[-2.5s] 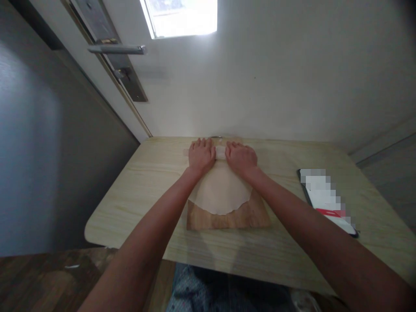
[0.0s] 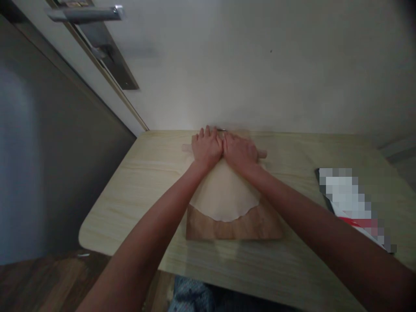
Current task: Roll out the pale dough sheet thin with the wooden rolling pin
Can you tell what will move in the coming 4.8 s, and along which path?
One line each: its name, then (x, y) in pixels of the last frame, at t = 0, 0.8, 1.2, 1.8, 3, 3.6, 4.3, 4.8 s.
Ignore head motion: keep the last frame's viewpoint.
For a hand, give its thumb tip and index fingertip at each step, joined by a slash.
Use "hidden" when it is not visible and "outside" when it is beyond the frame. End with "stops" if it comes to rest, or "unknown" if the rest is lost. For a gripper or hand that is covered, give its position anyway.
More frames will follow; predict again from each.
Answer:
wooden rolling pin: (224, 151) (224, 143) (222, 151) (222, 154) (221, 145) (220, 154) (219, 161) (220, 163)
left hand: (217, 137)/(215, 127) (218, 128)/(215, 132) (217, 142)/(212, 142) (216, 146)/(212, 144) (218, 133)/(212, 137) (215, 148)/(210, 146) (218, 165)/(209, 149) (214, 167)/(208, 162)
right hand: (223, 140)/(225, 140) (226, 132)/(226, 136) (223, 145)/(225, 143) (223, 150)/(223, 146) (224, 133)/(224, 137) (221, 150)/(221, 149) (221, 170)/(220, 155) (231, 165)/(229, 160)

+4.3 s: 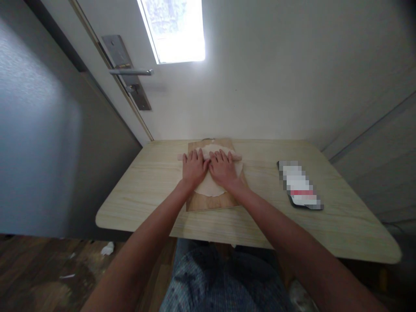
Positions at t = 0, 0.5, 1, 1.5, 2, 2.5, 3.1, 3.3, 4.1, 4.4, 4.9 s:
wooden rolling pin: (209, 158) (210, 159) (211, 158) (210, 156) (211, 156) (210, 158) (211, 162) (210, 162) (211, 166) (210, 169) (210, 175)
left hand: (208, 160)/(201, 150) (205, 161)/(201, 160) (205, 146)/(201, 144) (205, 137)/(204, 143) (205, 136)/(202, 143) (206, 141)/(202, 145) (206, 148)/(200, 143) (205, 149)/(201, 146) (201, 158)/(200, 155) (202, 165)/(201, 163) (203, 176)/(201, 170)
right hand: (210, 164)/(210, 154) (217, 159)/(216, 157) (216, 149)/(216, 142) (217, 140)/(219, 143) (217, 137)/(219, 140) (217, 143)/(220, 143) (213, 150)/(216, 145) (213, 151)/(215, 147) (214, 160)/(213, 156) (215, 166)/(213, 162) (216, 176)/(213, 167)

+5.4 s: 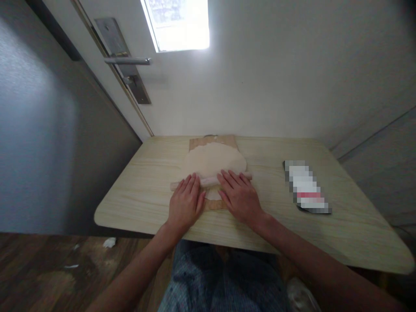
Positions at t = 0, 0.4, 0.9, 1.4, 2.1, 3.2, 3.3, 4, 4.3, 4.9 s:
wooden rolling pin: (211, 181) (211, 175) (211, 167) (212, 159) (212, 156) (210, 173) (210, 171) (211, 157) (211, 153) (211, 153)
left hand: (204, 194)/(201, 179) (207, 180)/(199, 165) (207, 162)/(203, 152) (208, 144)/(203, 144) (202, 139)/(199, 145) (213, 175)/(208, 166) (213, 171)/(209, 164) (212, 141)/(209, 144) (211, 133)/(209, 139) (211, 132)/(208, 140)
right hand: (220, 191)/(217, 176) (217, 178)/(215, 166) (213, 163)/(213, 153) (210, 146)/(211, 142) (215, 139)/(218, 143) (217, 178)/(212, 166) (217, 174)/(212, 163) (213, 144)/(214, 147) (211, 134)/(213, 141) (212, 135)/(214, 141)

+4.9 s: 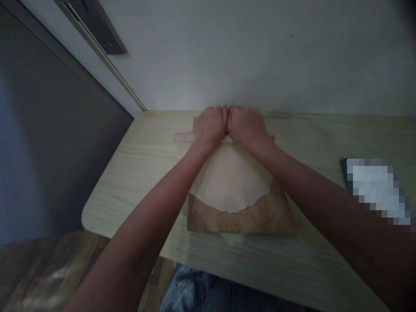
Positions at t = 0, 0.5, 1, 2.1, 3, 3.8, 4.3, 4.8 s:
wooden rolling pin: (224, 138) (222, 151) (223, 166) (225, 146) (225, 135) (224, 147) (223, 148) (225, 138)
left hand: (226, 106)/(220, 117) (223, 137)/(220, 142) (226, 169)/(222, 159) (226, 131)/(221, 134) (226, 111)/(221, 118) (221, 135)/(217, 129) (220, 138)/(218, 130) (226, 118)/(219, 121)
right hand: (227, 110)/(229, 120) (230, 140)/(229, 130) (233, 170)/(227, 156) (232, 133)/(231, 136) (231, 113)/(232, 120) (231, 138)/(230, 140) (230, 140)/(230, 141) (229, 120)/(231, 126)

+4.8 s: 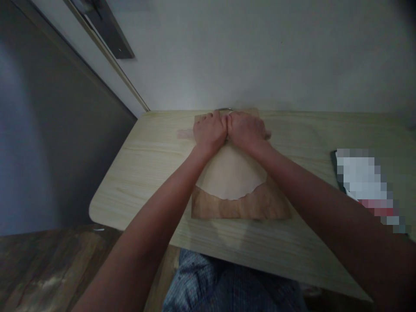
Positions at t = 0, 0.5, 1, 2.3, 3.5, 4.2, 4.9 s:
wooden rolling pin: (224, 134) (224, 135) (223, 140) (223, 138) (224, 122) (223, 127) (224, 141)
left hand: (225, 116)/(219, 119) (228, 119)/(221, 120) (227, 131)/(224, 126) (225, 129)/(223, 128) (220, 96)/(217, 103) (221, 110)/(216, 115) (222, 135)/(217, 131)
right hand: (229, 117)/(230, 124) (230, 118)/(230, 126) (230, 131)/(230, 133) (228, 130)/(226, 131) (227, 98)/(230, 101) (228, 110)/(231, 117) (228, 137)/(230, 138)

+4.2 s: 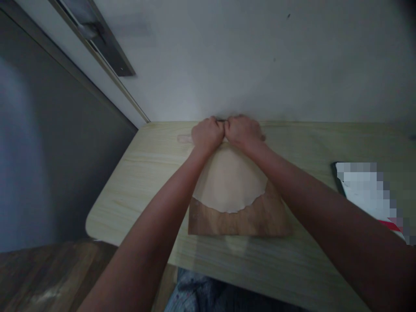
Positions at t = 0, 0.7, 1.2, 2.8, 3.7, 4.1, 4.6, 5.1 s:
wooden rolling pin: (222, 138) (222, 152) (221, 164) (225, 153) (221, 155) (221, 161) (219, 170) (218, 185)
left hand: (218, 122)/(215, 125) (219, 147)/(216, 142) (221, 168)/(216, 162) (217, 140)/(217, 132) (213, 130)/(208, 130) (214, 140)/(205, 128) (212, 156)/(206, 142) (204, 187)/(204, 167)
right hand: (226, 122)/(229, 127) (226, 149)/(228, 149) (227, 171)/(229, 164) (228, 136)/(226, 128) (225, 138)/(228, 129) (223, 146)/(225, 135) (225, 162)/(224, 148) (228, 193)/(226, 172)

